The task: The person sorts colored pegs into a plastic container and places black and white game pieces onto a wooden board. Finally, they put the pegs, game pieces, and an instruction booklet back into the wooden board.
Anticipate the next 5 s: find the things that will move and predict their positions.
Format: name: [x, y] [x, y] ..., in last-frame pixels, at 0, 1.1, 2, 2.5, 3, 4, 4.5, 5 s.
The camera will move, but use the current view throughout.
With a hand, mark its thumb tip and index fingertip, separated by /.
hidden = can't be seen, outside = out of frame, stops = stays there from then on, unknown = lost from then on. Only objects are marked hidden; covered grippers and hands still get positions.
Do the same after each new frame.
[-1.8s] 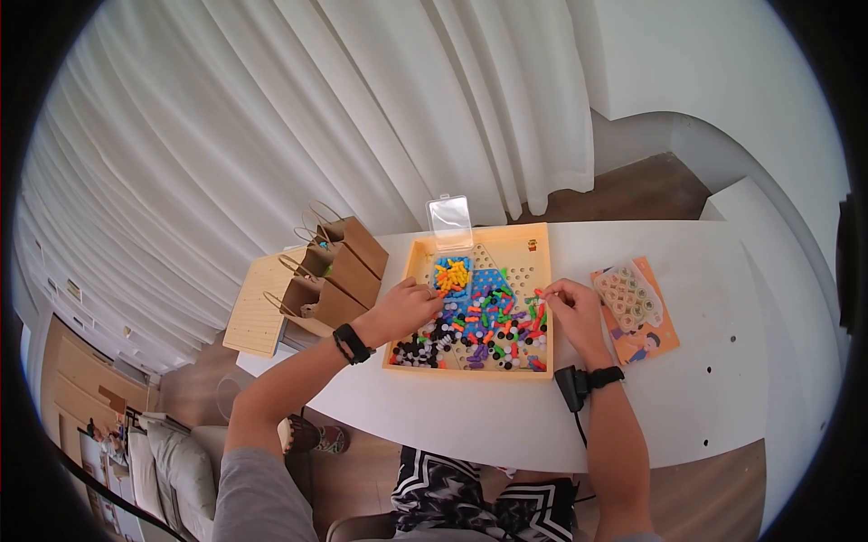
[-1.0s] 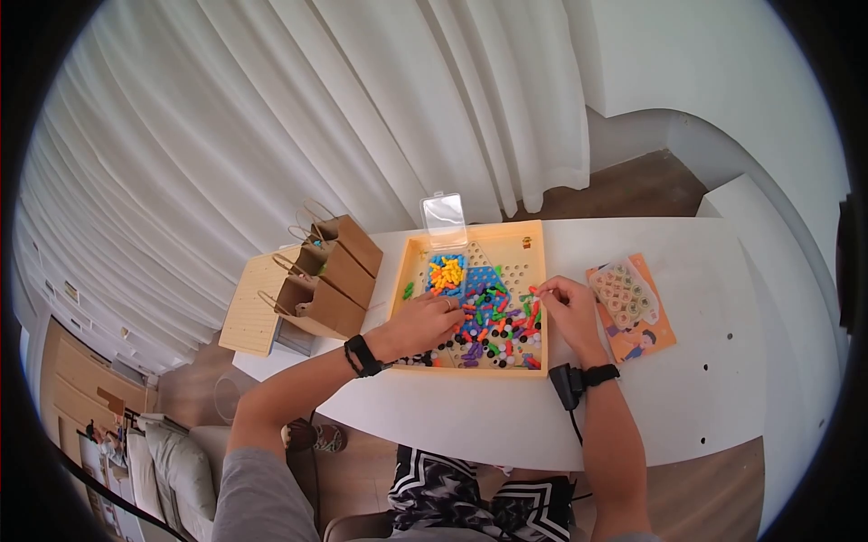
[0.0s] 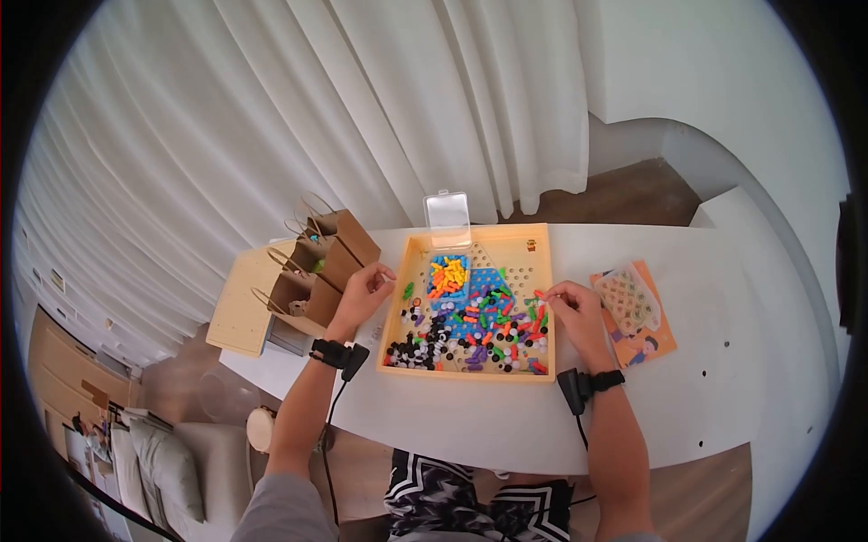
orange pegs: hidden [490, 329] [477, 335] [445, 299] hidden hidden hidden hidden
orange pegs: hidden hidden hidden hidden [468, 322] [459, 313] [452, 329] [448, 330]
right hand: [550, 299]/[547, 301] [496, 334]/[494, 326] [479, 341]/[480, 331] [451, 298]/[448, 292] [476, 325]/[474, 317] [460, 317]/[462, 309] [459, 328]/[462, 322] [453, 334]/[450, 327]

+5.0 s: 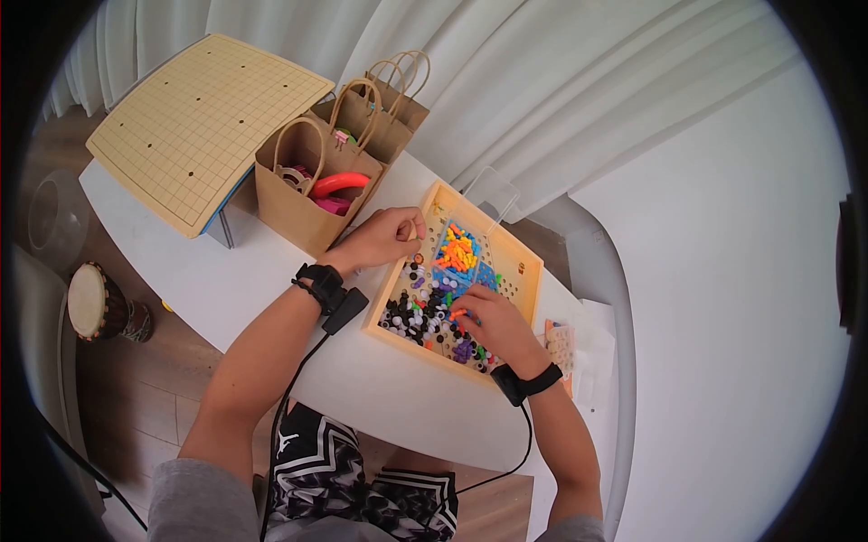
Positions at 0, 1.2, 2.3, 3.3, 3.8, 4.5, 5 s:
orange pegs: [458, 314] [455, 254] hidden hidden hidden hidden hidden
orange pegs: hidden hidden [505, 338] [482, 332] [469, 328] [513, 342] [477, 257]
right hand: [460, 320]/[459, 311] [525, 325]/[520, 312] [509, 336]/[512, 334] [457, 346]/[453, 336] [483, 331]/[481, 320] [520, 336]/[518, 332] [510, 268]/[499, 256]

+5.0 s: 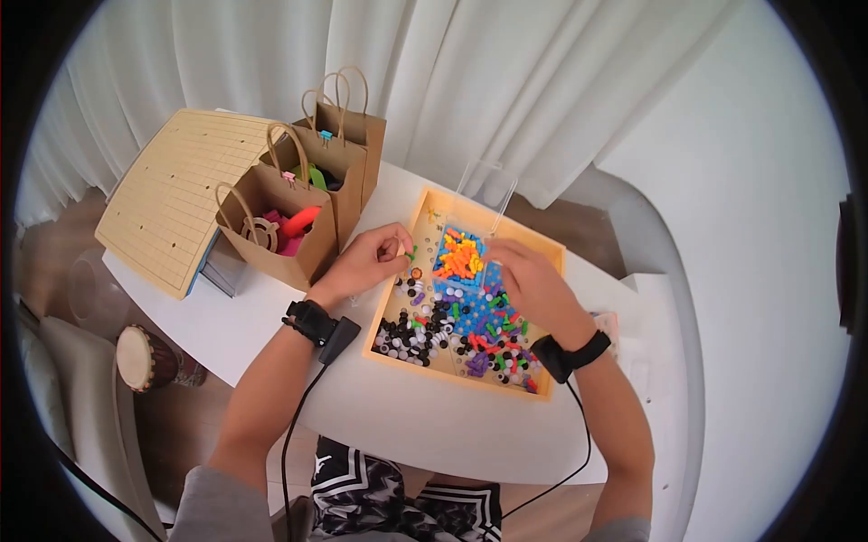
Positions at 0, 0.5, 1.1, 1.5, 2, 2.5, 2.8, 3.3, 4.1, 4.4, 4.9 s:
green pegs: hidden hidden hidden hidden [513, 323] [516, 317] [512, 320] [517, 322] [508, 320] [513, 319] [465, 260]
right hand: [508, 267]/[493, 256] [543, 316]/[535, 304] [527, 306]/[524, 296] [538, 321]/[528, 312] [529, 327]/[526, 319] [525, 325]/[521, 318] [527, 330]/[522, 325] [529, 335]/[522, 325] [513, 335]/[511, 323] [518, 324]/[513, 313] [502, 258]/[497, 246]

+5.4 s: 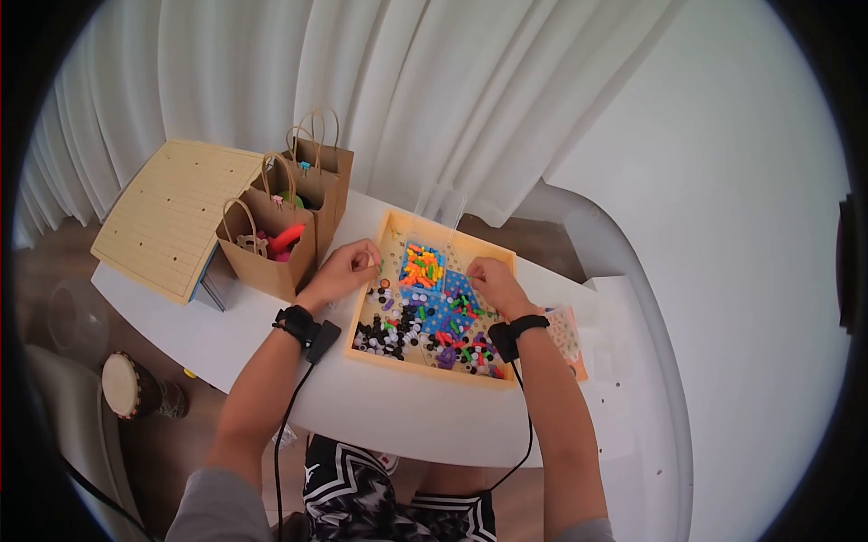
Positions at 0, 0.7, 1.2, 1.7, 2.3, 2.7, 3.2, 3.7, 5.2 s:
green pegs: hidden [465, 298] [465, 303] [468, 303] [427, 268] hidden hidden hidden hidden
left hand: [377, 273]/[375, 267] [376, 274]/[376, 267] [376, 274]/[376, 267] [377, 273]/[375, 266] [376, 273]/[375, 267] [375, 272]/[374, 267] [376, 273]/[375, 267] [376, 273]/[374, 267] [365, 255]/[369, 241]
right hand: [472, 281]/[472, 273] [467, 302]/[466, 294] [466, 305]/[466, 297] [469, 306]/[466, 302] [447, 269]/[440, 256] [445, 308]/[435, 302] [430, 323]/[425, 314] [431, 319]/[428, 310] [379, 282]/[381, 270]

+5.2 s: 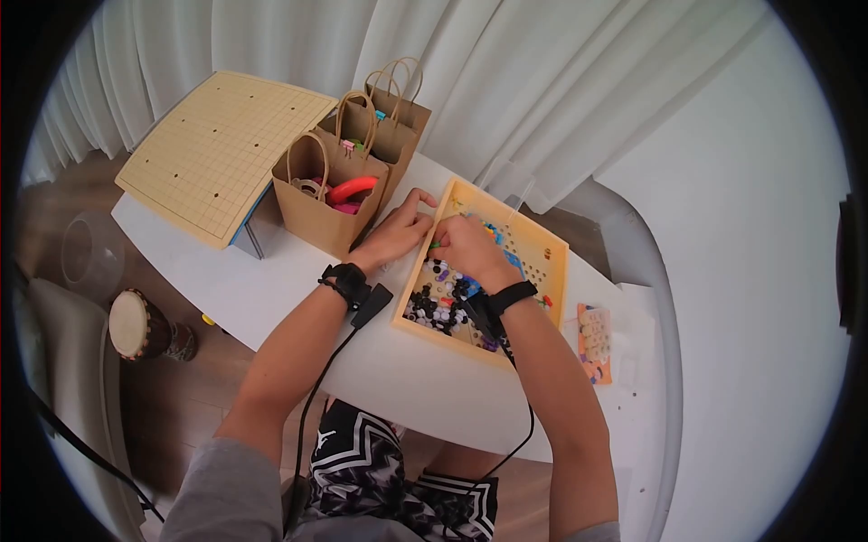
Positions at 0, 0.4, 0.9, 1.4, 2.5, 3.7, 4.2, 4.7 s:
green pegs: [435, 245] [452, 241] [487, 244] hidden hidden hidden hidden hidden
left hand: [427, 220]/[432, 206] [432, 223]/[436, 214] [435, 228]/[434, 220] [434, 229]/[435, 221] [434, 231]/[435, 223] [504, 277]/[519, 275] [511, 291]/[519, 292] [521, 306]/[526, 299]
right hand: [436, 251]/[439, 239] [454, 250]/[458, 241] [504, 237]/[498, 219] [523, 305]/[518, 294] [517, 262]/[516, 253] [574, 319]/[572, 315] stops

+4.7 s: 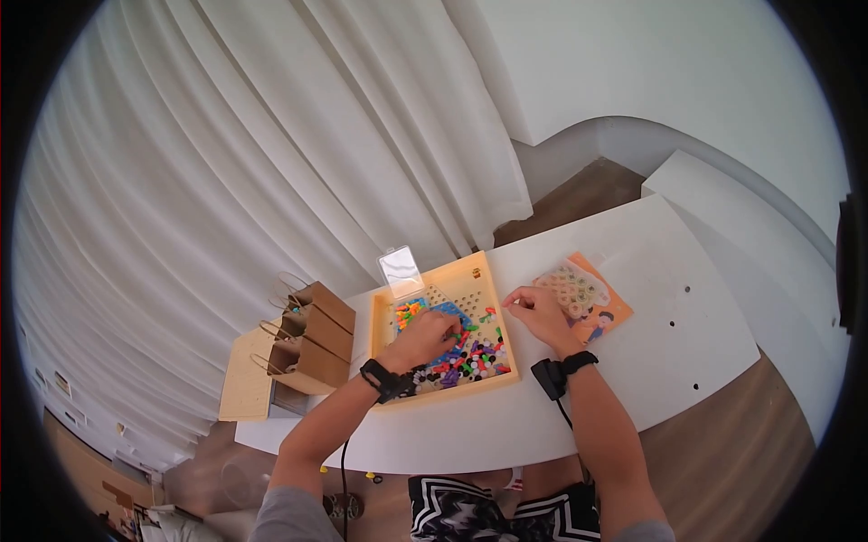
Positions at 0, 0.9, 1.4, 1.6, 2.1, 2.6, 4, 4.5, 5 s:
green pegs: [457, 335] [464, 318] [487, 321] [486, 343] [486, 344] [409, 312] [415, 318] stops
left hand: [452, 338]/[451, 331] [461, 327]/[464, 315] [482, 332]/[482, 324] [481, 351]/[483, 342] [479, 356]/[483, 346] [404, 313]/[405, 307] [464, 368]/[465, 361] [412, 320]/[411, 309] [369, 337]/[366, 329]

